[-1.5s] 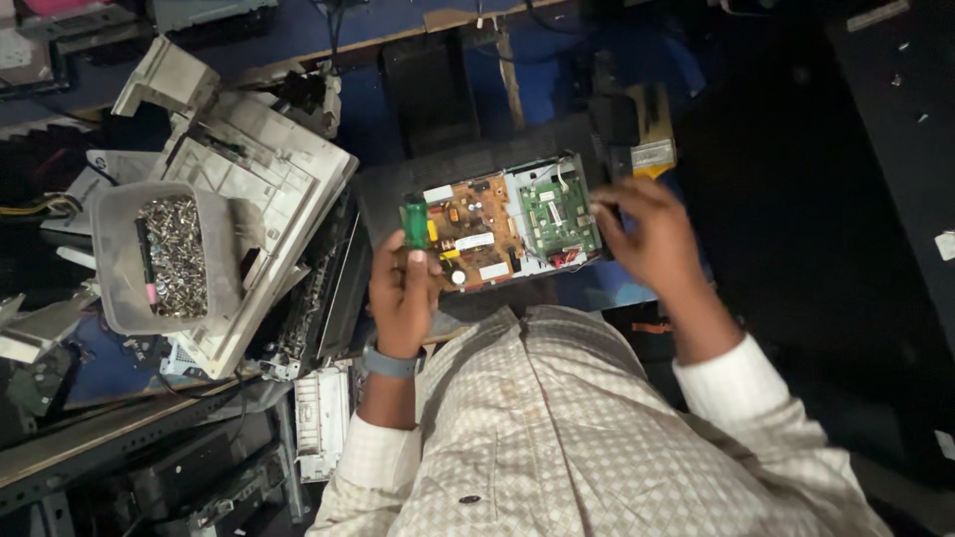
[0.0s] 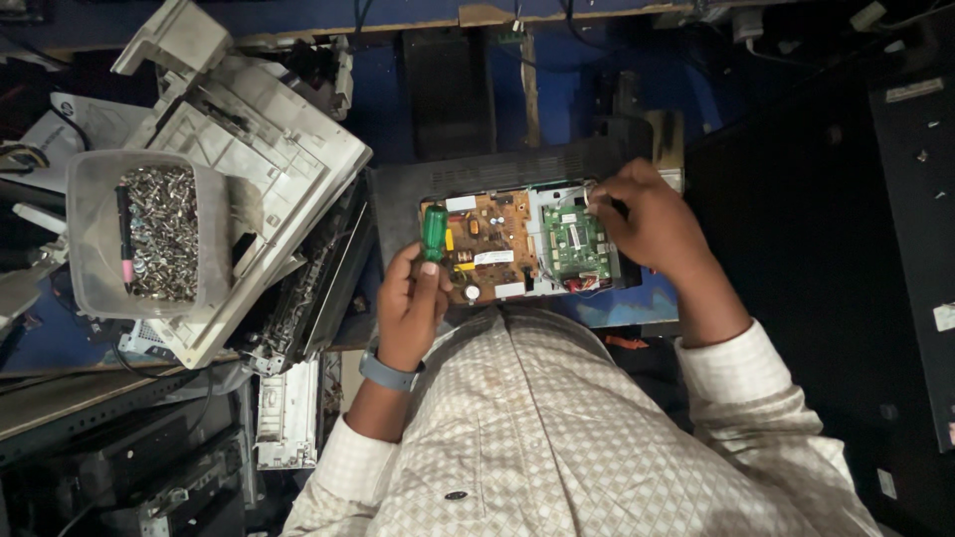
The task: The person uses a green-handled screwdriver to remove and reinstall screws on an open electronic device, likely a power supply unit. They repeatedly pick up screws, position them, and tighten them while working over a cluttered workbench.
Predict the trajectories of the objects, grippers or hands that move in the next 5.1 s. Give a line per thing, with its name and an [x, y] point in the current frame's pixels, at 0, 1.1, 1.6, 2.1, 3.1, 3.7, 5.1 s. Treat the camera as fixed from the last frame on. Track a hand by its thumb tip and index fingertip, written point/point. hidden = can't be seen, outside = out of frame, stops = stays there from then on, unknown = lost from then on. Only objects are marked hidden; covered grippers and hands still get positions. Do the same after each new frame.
green-handled screwdriver: [433, 246] [431, 247] [432, 247] [438, 246] [466, 235] stops
left hand: [430, 266]/[431, 241] [430, 265]/[434, 242] [430, 265]/[431, 241] [442, 266]/[440, 241] [470, 251]/[466, 227] stops
right hand: [594, 212]/[595, 195] [600, 211]/[595, 202] [602, 209]/[592, 200] [598, 210]/[591, 202] [574, 208]/[571, 187] [563, 211]/[563, 199] [570, 210]/[573, 211]

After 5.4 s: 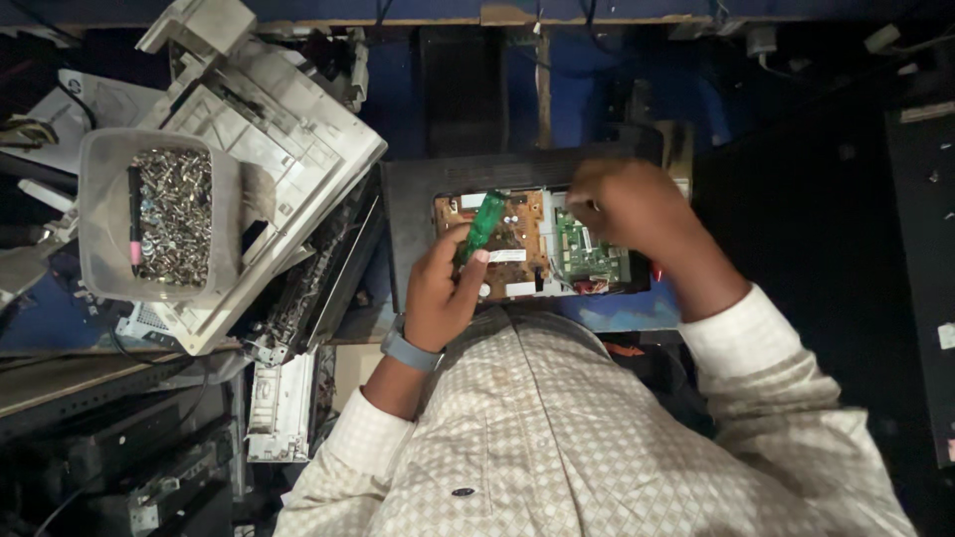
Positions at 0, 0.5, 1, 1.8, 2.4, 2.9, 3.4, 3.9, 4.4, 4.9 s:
right hand: [581, 207]/[579, 200] [610, 222]/[611, 210] [601, 221]/[601, 210] [566, 263]/[564, 253] [578, 260]/[579, 251] [578, 264]/[577, 256] [580, 262]/[579, 251] [574, 262]/[575, 260] [567, 273]/[566, 267] [550, 279]/[548, 270]

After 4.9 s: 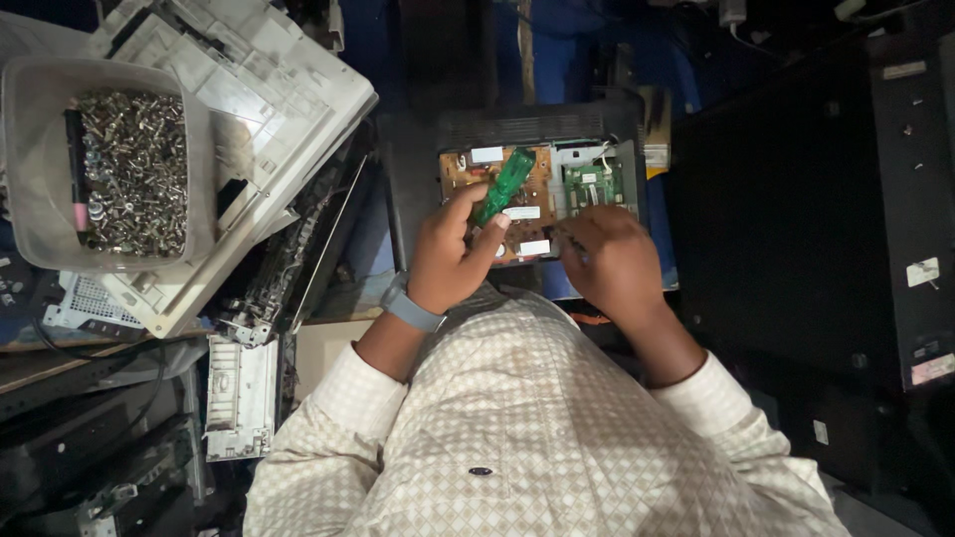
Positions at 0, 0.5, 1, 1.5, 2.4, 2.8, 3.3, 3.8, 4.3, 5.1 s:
right hand: [565, 240]/[563, 230] [580, 231]/[582, 225] [588, 230]/[582, 223] [587, 232]/[581, 224] [584, 237]/[585, 228] [584, 238]/[583, 231] [590, 239]/[584, 228] [592, 233]/[592, 223] [585, 234]/[585, 226] [591, 237]/[593, 228]

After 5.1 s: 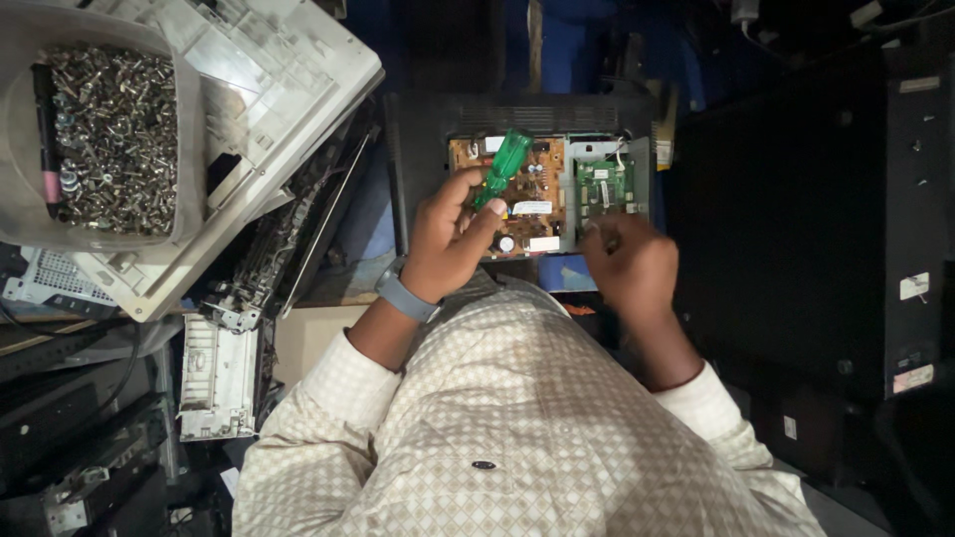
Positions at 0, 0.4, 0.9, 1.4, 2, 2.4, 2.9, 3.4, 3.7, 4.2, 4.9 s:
green-handled screwdriver: [498, 175] [498, 172] [497, 172] [496, 173] [489, 174] [489, 174] [488, 171] [486, 170] [485, 171] [482, 172] [593, 206]
left hand: [501, 205]/[499, 175] [501, 204]/[499, 173] [499, 203]/[496, 171] [498, 203]/[497, 173] [497, 204]/[492, 173] [496, 203]/[493, 175] [493, 201]/[490, 172] [493, 201]/[491, 173] [491, 203]/[489, 172] [492, 201]/[489, 174] [575, 242]/[590, 230]
right hand: [593, 230]/[596, 221] [595, 228]/[598, 223] [593, 225]/[597, 225] [590, 230]/[595, 226] [591, 227]/[615, 224] [635, 245]/[631, 221] [629, 240]/[622, 226] [631, 241]/[620, 228] [636, 253]/[616, 229] [625, 251]/[617, 230] [597, 252]/[600, 238]

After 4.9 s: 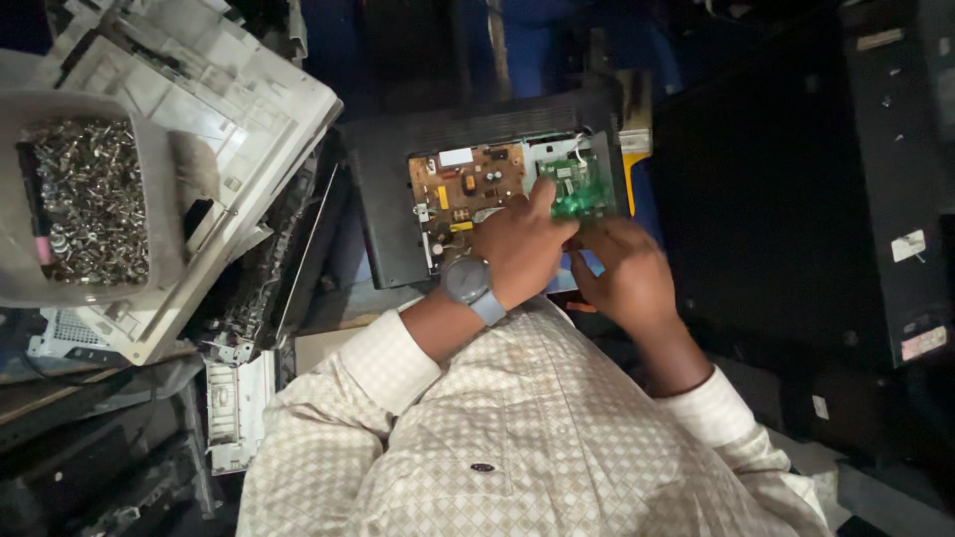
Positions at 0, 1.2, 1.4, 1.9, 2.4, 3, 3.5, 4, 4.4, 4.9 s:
green-handled screwdriver: [567, 207] [562, 203] [561, 201] [562, 202] [563, 201] [566, 198] [565, 197] [558, 191] [530, 204] [499, 270]
left hand: [554, 244]/[567, 230] [553, 245]/[555, 237] [554, 245]/[554, 239] [554, 246]/[557, 236] [553, 246]/[561, 233] [556, 245]/[565, 227] [555, 243]/[570, 223] [551, 236]/[571, 216] [522, 247]/[544, 221] [505, 289]/[502, 250]
right hand: [576, 251]/[575, 238] [577, 251]/[574, 238] [578, 247]/[576, 237] [581, 243]/[576, 232] [586, 240]/[576, 232] [591, 235]/[580, 236] [577, 248]/[574, 243] [566, 258]/[565, 251] [581, 247]/[583, 227] [836, 205]/[848, 198]

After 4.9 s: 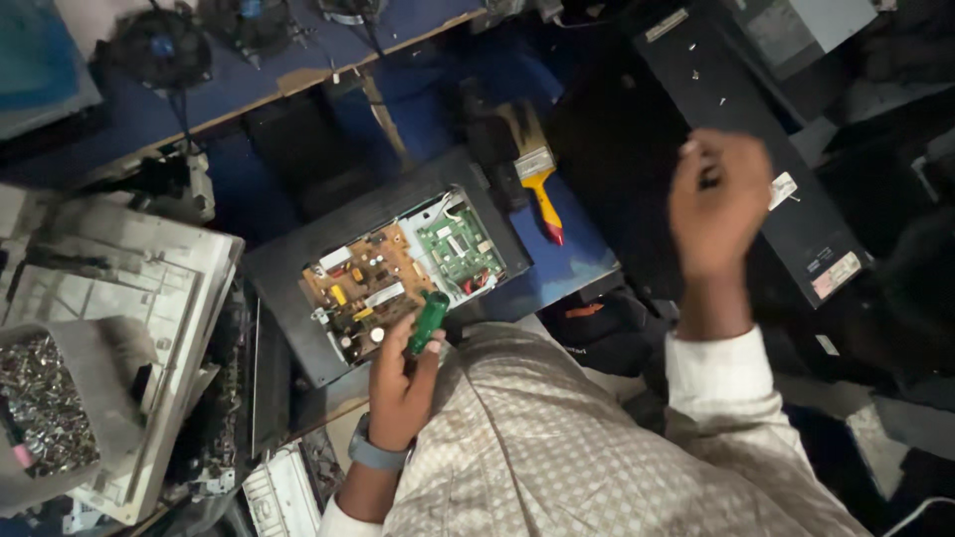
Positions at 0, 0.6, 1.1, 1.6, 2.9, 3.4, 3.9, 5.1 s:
green-handled screwdriver: [422, 331] [412, 333] [457, 352] [445, 367] [539, 301] [520, 300] [524, 303] [422, 264]
small silver screw: [722, 101] hidden hidden hidden [433, 334] [422, 331] [436, 337] hidden
left hand: [434, 346]/[418, 312] [430, 341]/[420, 320] [482, 347]/[473, 327] [468, 355]/[464, 343] [412, 340]/[411, 325] [403, 344]/[400, 327] [418, 349]/[420, 330] [419, 302]/[419, 290]
right hand: [690, 153]/[694, 144] [754, 101]/[745, 100] [484, 326]/[483, 326] [478, 350]/[472, 346] [576, 299]/[583, 270] [549, 299]/[561, 271] [549, 298]/[559, 270] [410, 298]/[405, 247]

